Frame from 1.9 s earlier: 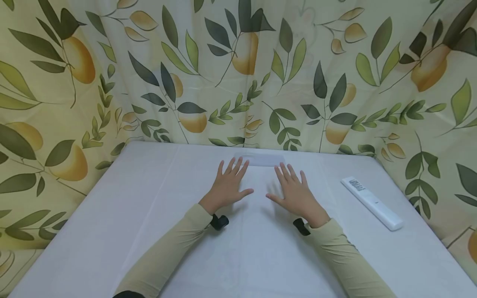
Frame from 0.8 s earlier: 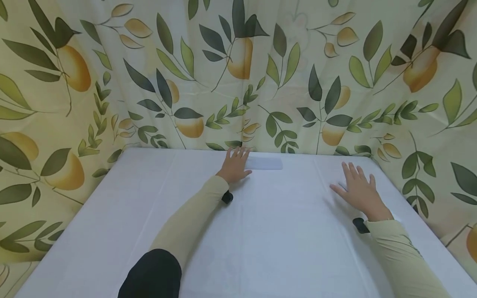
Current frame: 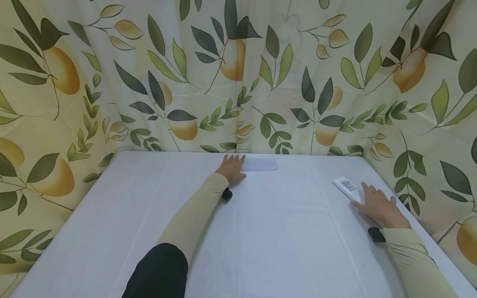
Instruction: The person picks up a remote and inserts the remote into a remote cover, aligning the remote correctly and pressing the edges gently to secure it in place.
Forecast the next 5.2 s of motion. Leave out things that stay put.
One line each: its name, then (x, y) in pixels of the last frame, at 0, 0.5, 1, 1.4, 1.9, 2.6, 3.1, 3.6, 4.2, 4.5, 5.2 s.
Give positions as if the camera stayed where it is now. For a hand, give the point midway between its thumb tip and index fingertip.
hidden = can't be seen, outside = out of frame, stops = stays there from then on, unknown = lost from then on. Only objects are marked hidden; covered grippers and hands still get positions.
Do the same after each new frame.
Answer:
white remote control: (361, 201) (362, 200) (362, 201) (360, 200) (343, 194) (315, 196) (314, 196) (313, 196) (311, 196) (310, 196) (280, 188)
translucent silicone remote cover: (254, 165) (253, 165) (253, 168) (251, 173) (249, 180) (250, 191) (248, 191) (248, 194) (241, 196) stops
left hand: (254, 165) (252, 165) (250, 170) (249, 179) (249, 189) (252, 194) (262, 180) (255, 185) (244, 194) stops
right hand: (365, 193) (368, 199) (369, 200) (368, 201) (351, 196) (323, 196) (322, 198) (321, 198) (319, 198) (319, 197) (290, 187)

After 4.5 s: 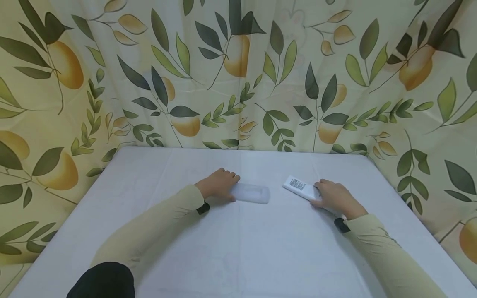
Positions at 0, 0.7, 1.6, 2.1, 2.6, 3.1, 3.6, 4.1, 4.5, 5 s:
white remote control: (312, 194) (282, 185) (276, 197) (278, 196) (278, 197) (279, 198) (277, 197) stops
left hand: (245, 190) (245, 192) (249, 191) (256, 190) (257, 188) (257, 186) (260, 183) (261, 184) stops
right hand: (321, 195) (292, 185) (285, 195) (288, 196) (289, 197) (288, 199) stops

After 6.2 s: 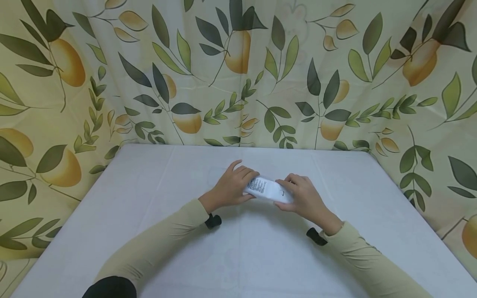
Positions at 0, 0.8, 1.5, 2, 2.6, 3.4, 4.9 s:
white remote control: (274, 191) (273, 189) (272, 188) (269, 179) (269, 164) (262, 164) (262, 181)
translucent silicone remote cover: (238, 182) (238, 184) (237, 182) (239, 174) (237, 152) (229, 150) (230, 177)
left hand: (266, 185) (266, 181) (267, 176) (260, 175) (250, 164) (255, 175) (261, 170)
right hand: (284, 193) (294, 191) (289, 189) (286, 181) (292, 172) (285, 172) (283, 180)

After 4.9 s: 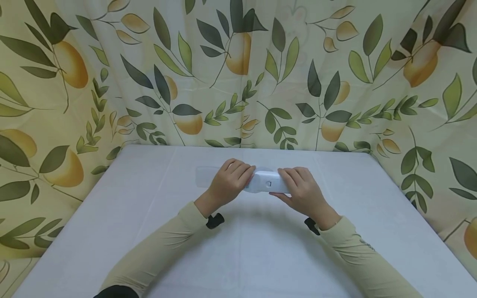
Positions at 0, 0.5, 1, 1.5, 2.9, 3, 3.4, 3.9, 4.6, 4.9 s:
white remote control: (262, 181) (259, 178) (264, 163) (263, 164) (260, 178) (264, 171) (261, 165) (260, 167) (259, 181) (257, 183)
translucent silicone remote cover: (230, 178) (230, 173) (240, 151) (237, 150) (237, 173) (240, 162) (239, 153) (239, 157) (236, 178) (236, 181)
left hand: (262, 171) (261, 167) (257, 171) (261, 173) (263, 168) (260, 170) (260, 178) (264, 182) (264, 172) (261, 174)
right hand: (283, 181) (279, 179) (286, 169) (284, 171) (282, 179) (286, 175) (283, 173) (280, 172) (281, 181) (279, 184)

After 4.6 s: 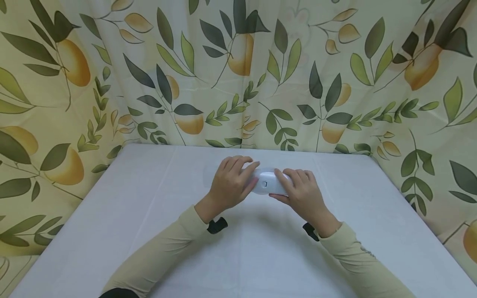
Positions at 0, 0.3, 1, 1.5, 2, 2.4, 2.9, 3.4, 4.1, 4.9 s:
white remote control: (260, 181) (258, 184) (261, 176) (260, 177) (260, 180) (260, 179) (260, 178) (260, 162) (255, 161) (255, 165)
translucent silicone remote cover: (238, 178) (237, 181) (240, 175) (242, 175) (244, 177) (246, 176) (246, 175) (250, 155) (242, 152) (247, 160)
left hand: (265, 173) (262, 174) (257, 170) (258, 170) (257, 175) (260, 174) (260, 174) (252, 169) (250, 168) (259, 177)
right hand: (282, 182) (280, 184) (288, 180) (292, 180) (293, 180) (291, 174) (287, 180) (286, 174) (276, 174) (281, 176)

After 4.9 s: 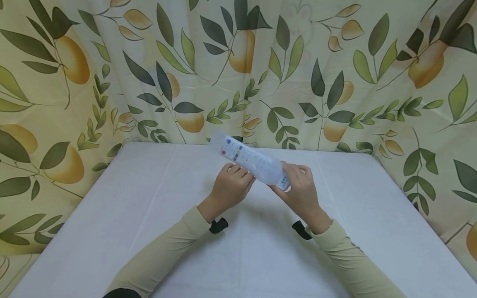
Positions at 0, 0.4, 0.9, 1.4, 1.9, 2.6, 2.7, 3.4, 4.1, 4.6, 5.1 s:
white remote control: (256, 164) (258, 179) (254, 188) (251, 191) (260, 160) (259, 157) (259, 157) (256, 160) (253, 177) (254, 181) (258, 182)
translucent silicone remote cover: (248, 159) (248, 175) (243, 185) (240, 188) (254, 156) (253, 152) (253, 152) (252, 158) (248, 177) (246, 178) (250, 180)
left hand: (260, 176) (262, 169) (262, 177) (264, 179) (259, 175) (259, 167) (258, 167) (264, 176) (256, 174) (256, 170) (268, 180)
right hand: (282, 175) (287, 184) (282, 190) (277, 192) (287, 173) (282, 174) (281, 174) (283, 173) (283, 178) (282, 186) (287, 186)

